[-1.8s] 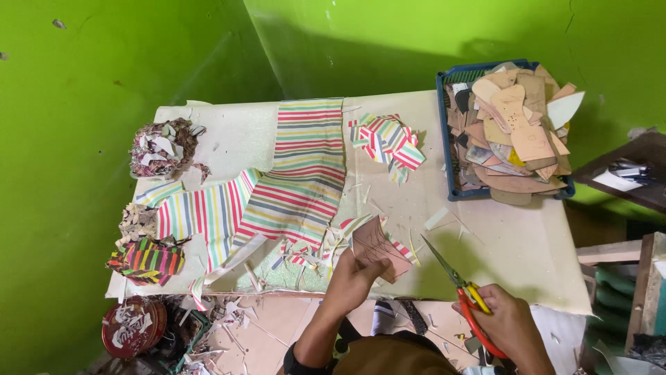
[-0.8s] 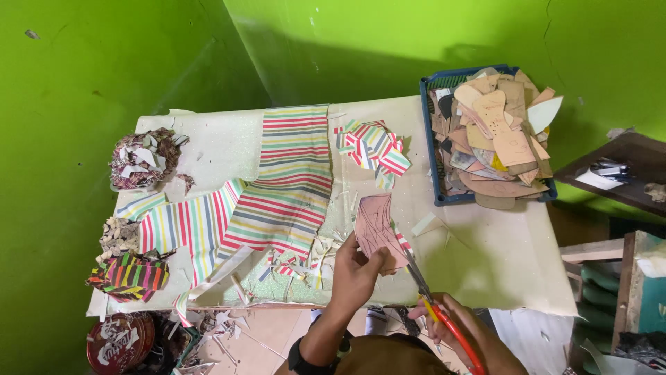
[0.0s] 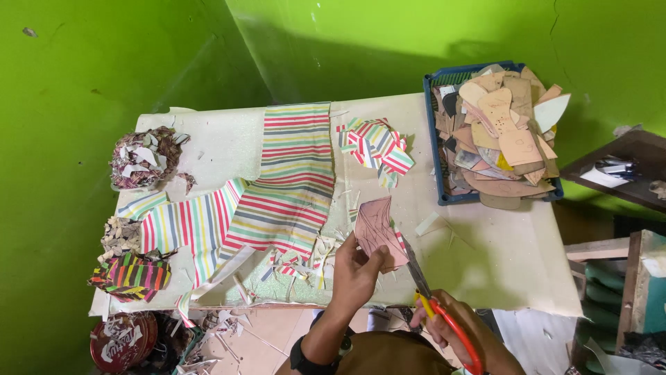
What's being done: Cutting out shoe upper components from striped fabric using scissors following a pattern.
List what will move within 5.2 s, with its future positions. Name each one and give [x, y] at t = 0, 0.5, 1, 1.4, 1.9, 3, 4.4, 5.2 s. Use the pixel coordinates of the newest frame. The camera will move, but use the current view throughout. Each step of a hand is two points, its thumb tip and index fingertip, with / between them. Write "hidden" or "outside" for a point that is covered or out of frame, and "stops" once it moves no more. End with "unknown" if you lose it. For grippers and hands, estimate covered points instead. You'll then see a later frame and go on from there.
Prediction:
red and yellow handled scissors: [430, 300] [429, 301] [428, 300] [429, 303] [428, 303] [448, 311] [365, 253] [364, 294]
pink pattern template with striped fabric piece: [379, 234] [379, 236] [378, 240] [383, 245] [384, 250] [375, 253] [321, 253] [224, 251]
left hand: [384, 248]/[382, 232] [383, 249]/[381, 232] [384, 253]/[383, 239] [387, 256]/[388, 243] [388, 263]/[387, 250] [383, 268]/[382, 255] [309, 241]/[314, 229] [219, 240]/[224, 225]
right hand: [428, 315]/[418, 308] [437, 307]/[426, 312] [428, 326]/[422, 308] [444, 332]/[419, 312] [432, 333]/[418, 311] [446, 349]/[440, 318] [343, 271]/[355, 257] [371, 301]/[360, 304]

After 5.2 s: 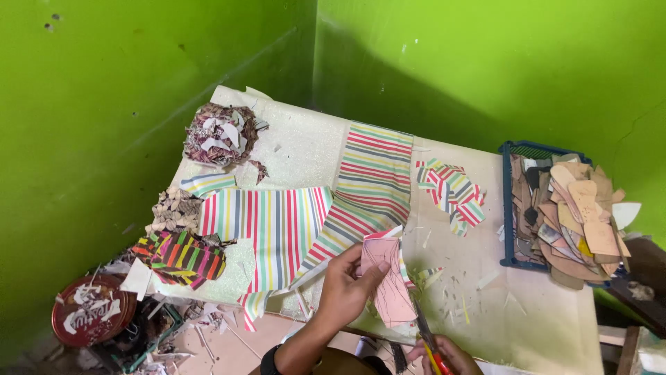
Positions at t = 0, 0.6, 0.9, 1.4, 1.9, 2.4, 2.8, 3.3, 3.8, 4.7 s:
red and yellow handled scissors: [427, 335] [423, 340] [432, 352] [452, 361] [491, 374] outside outside outside [444, 355] [447, 311]
pink pattern template with striped fabric piece: [388, 279] [391, 297] [405, 305] [443, 317] [498, 340] [525, 364] [529, 373] [483, 365] [440, 336] [412, 307]
left hand: [386, 267]/[387, 250] [392, 284]/[396, 268] [405, 291]/[408, 280] [443, 299]/[445, 290] [494, 323]/[492, 309] [521, 346]/[515, 329] [525, 354]/[517, 336] [479, 347]/[472, 328] [435, 319]/[432, 299] [416, 290]/[418, 284]
right hand: [436, 345]/[419, 344] [420, 372]/[404, 329] [429, 372]/[415, 343] outside/[433, 360] outside outside outside outside/[470, 370] [450, 366]/[429, 347] [423, 326]/[433, 307]

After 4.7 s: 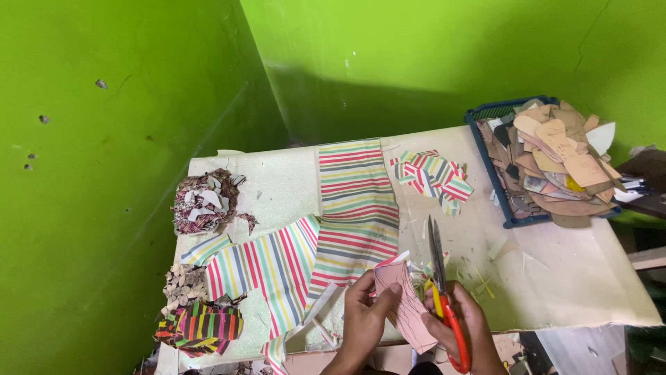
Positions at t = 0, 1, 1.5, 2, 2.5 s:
red and yellow handled scissors: [442, 295] [460, 314] [484, 343] [526, 344] [547, 349]
pink pattern template with striped fabric piece: [405, 303] [414, 318] [458, 319] [510, 321] [531, 330]
left hand: [397, 287]/[399, 280] [400, 284]/[403, 278] [440, 285]/[440, 280] [488, 289]/[486, 285] [507, 295]/[503, 291]
right hand: [424, 317]/[429, 295] [457, 349]/[449, 322] [485, 371]/[463, 329] outside/[495, 324] outside/[521, 336]

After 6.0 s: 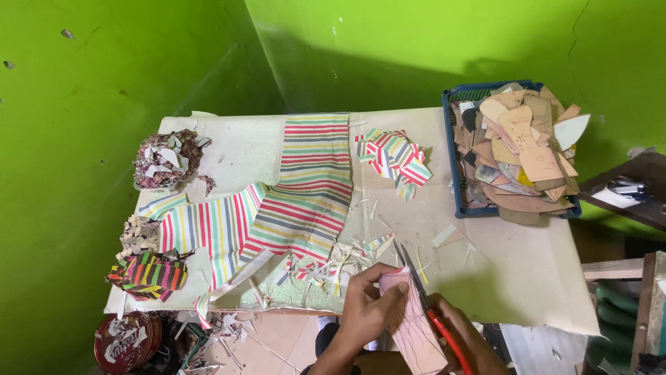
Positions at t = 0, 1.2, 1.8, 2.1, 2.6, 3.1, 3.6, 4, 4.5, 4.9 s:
red and yellow handled scissors: [428, 308] [431, 286] [347, 252] [332, 245] [386, 232] [388, 229] [365, 234] [388, 239] [410, 289] [428, 286]
pink pattern template with striped fabric piece: [411, 322] [354, 303] [307, 295] [293, 285] [322, 256] [312, 227] [301, 229] [321, 232] [351, 231] [375, 240]
left hand: [405, 287]/[406, 280] [361, 271]/[362, 265] [313, 264]/[316, 258] [304, 263]/[304, 257] [282, 231]/[292, 258] [282, 279]/[301, 221] [323, 237]/[329, 232] [343, 236]/[345, 228] [380, 230]/[379, 225] [405, 237]/[401, 232]
right hand: [443, 346]/[438, 304] [425, 305]/[432, 285] [338, 267]/[350, 244] [322, 263]/[336, 242] [358, 246]/[376, 234] [355, 234]/[373, 231] [336, 237]/[356, 231] [363, 249]/[381, 239] [401, 314]/[394, 284] [415, 311]/[412, 289]

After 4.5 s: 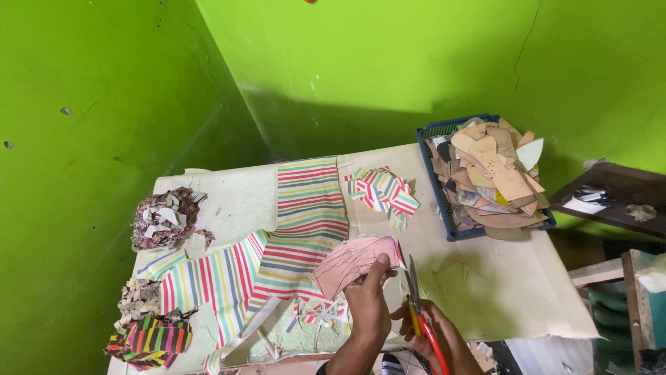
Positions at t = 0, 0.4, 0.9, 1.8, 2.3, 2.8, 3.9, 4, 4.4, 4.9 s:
red and yellow handled scissors: [418, 311] [434, 308] [437, 302] [441, 307] [443, 304] [441, 302] [435, 310] [433, 313] [432, 318] [422, 320]
pink pattern template with striped fabric piece: [356, 262] [379, 268] [383, 269] [386, 275] [389, 276] [391, 282] [376, 300] [376, 303] [375, 307] [366, 311]
left hand: [382, 258]/[380, 253] [406, 262]/[401, 258] [412, 262]/[406, 260] [414, 267]/[409, 266] [419, 269]/[414, 268] [418, 275]/[417, 276] [406, 291]/[408, 289] [406, 292]/[408, 291] [407, 297]/[408, 298] [396, 299]/[400, 301]
right hand: [415, 338]/[402, 310] [426, 334]/[419, 313] [437, 328]/[425, 313] [449, 342]/[431, 317] [453, 340]/[433, 317] [449, 338]/[433, 310] [438, 331]/[425, 314] [429, 345]/[422, 317] [440, 353]/[417, 318] [426, 358]/[412, 326]

